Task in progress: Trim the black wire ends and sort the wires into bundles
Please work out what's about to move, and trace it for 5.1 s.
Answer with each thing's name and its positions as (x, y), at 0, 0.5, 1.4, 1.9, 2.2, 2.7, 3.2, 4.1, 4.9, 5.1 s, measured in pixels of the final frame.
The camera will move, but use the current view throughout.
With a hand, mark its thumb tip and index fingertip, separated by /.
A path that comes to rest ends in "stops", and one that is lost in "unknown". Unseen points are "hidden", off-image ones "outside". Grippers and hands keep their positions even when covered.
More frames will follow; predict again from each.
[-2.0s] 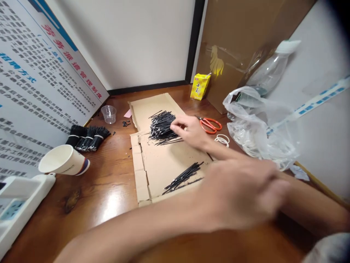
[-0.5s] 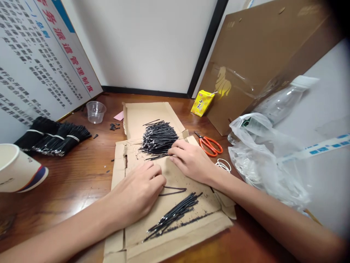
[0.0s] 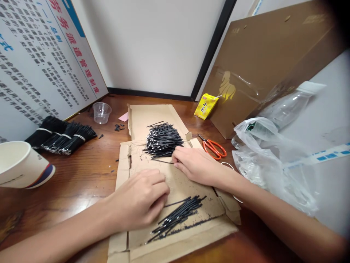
single black wire: (163, 161) (175, 189) (173, 193) (176, 196) (175, 197) (175, 197) (175, 197) hidden hidden hidden
single black wire: hidden hidden (170, 177) (177, 194) (177, 193) (177, 193) (177, 193) hidden hidden hidden
single black wire: hidden hidden hidden hidden hidden (166, 159) (174, 180) hidden hidden hidden
left hand: (164, 191)/(165, 201) (166, 189)/(166, 197) (162, 179)/(164, 184) (163, 197)/(166, 207) (163, 194)/(166, 203) (164, 189)/(166, 197) (166, 186)/(167, 191) (181, 246)/(183, 204) (180, 228)/(176, 203) (180, 229)/(177, 202)
right hand: (177, 162)/(178, 165) (177, 157)/(175, 160) (179, 163)/(179, 168) (181, 157)/(180, 161) (181, 157)/(181, 162) (182, 159)/(183, 163) (178, 163)/(179, 165) (177, 157)/(174, 159) (182, 154)/(178, 158) (180, 154)/(179, 159)

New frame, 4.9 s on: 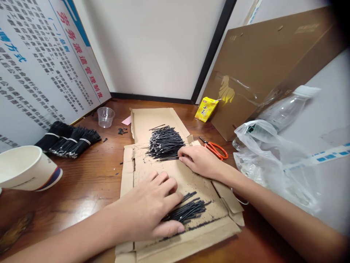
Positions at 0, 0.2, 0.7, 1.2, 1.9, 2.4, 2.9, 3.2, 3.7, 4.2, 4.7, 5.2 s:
single black wire: hidden hidden (169, 162) (177, 172) (183, 191) hidden hidden hidden hidden hidden hidden hidden
single black wire: hidden hidden hidden hidden hidden hidden hidden (170, 162) (181, 178) (181, 184) hidden hidden
left hand: (185, 229)/(180, 205) (185, 230)/(181, 204) (184, 227)/(181, 203) (182, 215)/(177, 196) (182, 217)/(177, 203) (182, 214)/(181, 198) (182, 216)/(182, 202) (182, 215)/(182, 202) (180, 201)/(180, 190) (180, 204)/(182, 190) (179, 208)/(181, 200) (180, 211)/(183, 205)
right hand: (184, 156)/(181, 160) (183, 157)/(182, 161) (183, 159)/(183, 164) (182, 163)/(180, 166) (185, 157)/(181, 161) (183, 157)/(180, 161) (182, 155)/(179, 159) (185, 158)/(182, 163) (185, 164)/(182, 168) (186, 171)/(185, 176) (183, 165)/(183, 169) (185, 165)/(187, 168)

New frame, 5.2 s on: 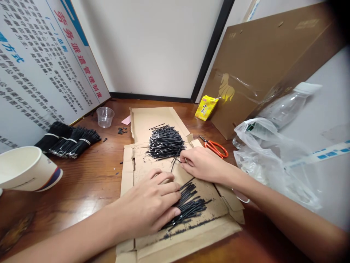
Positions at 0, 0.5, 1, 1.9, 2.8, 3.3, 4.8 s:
single black wire: (173, 165) (179, 175) (179, 173) hidden hidden hidden hidden
left hand: (180, 210)/(183, 204) (179, 203)/(177, 198) (179, 204)/(178, 198) (182, 212)/(186, 201) (175, 195)/(177, 196) (174, 194)/(178, 194) (170, 189)/(167, 197)
right hand: (185, 163)/(187, 167) (193, 174)/(194, 179) (188, 170)/(184, 172) (186, 173)/(183, 178) (185, 166)/(187, 167) (181, 177)/(181, 183) (181, 159)/(180, 162)

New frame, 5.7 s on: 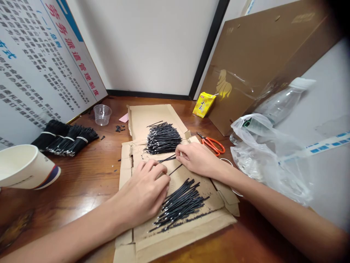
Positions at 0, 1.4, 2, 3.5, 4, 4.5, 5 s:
single black wire: hidden hidden hidden hidden (166, 158) (166, 158) (172, 170)
left hand: (168, 184)/(169, 189) (166, 184)/(172, 185) (165, 184)/(173, 188) (164, 193)/(178, 200) (163, 176)/(164, 178) (160, 193)/(173, 198) (160, 191)/(174, 196)
right hand: (181, 156)/(180, 160) (179, 165)/(179, 170) (180, 163)/(179, 167) (170, 152)/(170, 156) (179, 166)/(180, 171) (177, 155)/(173, 156) (176, 151)/(175, 154)

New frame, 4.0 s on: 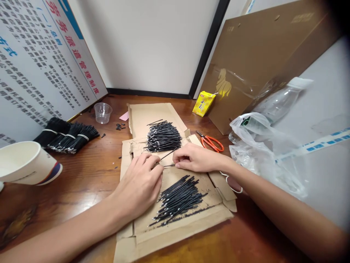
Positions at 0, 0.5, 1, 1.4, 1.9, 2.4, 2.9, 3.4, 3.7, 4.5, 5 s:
single black wire: (166, 156) (166, 156) (171, 167) (177, 179) hidden hidden hidden hidden hidden hidden hidden
single black wire: hidden hidden hidden hidden (162, 156) (170, 163) (172, 166) hidden hidden hidden hidden
left hand: (162, 172)/(164, 174) (160, 189)/(172, 194) (160, 188)/(173, 192) (163, 183)/(171, 189) (165, 182)/(168, 187) (162, 176)/(165, 178) (163, 180)/(166, 183) (162, 178)/(166, 180) (163, 176)/(166, 180) (162, 177)/(166, 181) (165, 181)/(167, 186)
right hand: (179, 164)/(180, 168) (176, 153)/(173, 154) (175, 148)/(174, 152) (176, 151)/(176, 154) (175, 154)/(174, 157) (176, 154)/(175, 158) (177, 152)/(176, 155) (177, 152)/(176, 156) (178, 153)/(177, 156) (179, 161)/(179, 167) (177, 153)/(177, 157)

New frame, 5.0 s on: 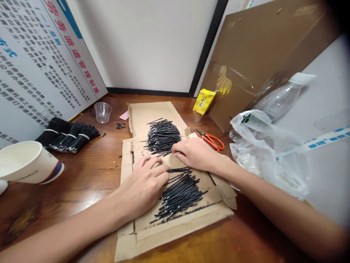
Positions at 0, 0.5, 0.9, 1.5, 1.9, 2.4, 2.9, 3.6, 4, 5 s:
left hand: (165, 179)/(167, 184) (164, 179)/(168, 183) (163, 179)/(169, 181) (163, 179)/(168, 183) (158, 178)/(168, 180) (164, 178)/(169, 183) (165, 182)/(173, 188) (159, 181)/(170, 185) (158, 185)/(174, 189) (175, 199)/(177, 192)
right hand: (177, 151)/(177, 155) (178, 152)/(178, 156) (179, 160)/(179, 166) (177, 150)/(177, 153) (179, 159)/(179, 163) (180, 151)/(181, 155) (178, 149)/(181, 152) (181, 159)/(179, 164) (178, 150)/(178, 154) (190, 196)/(184, 188)

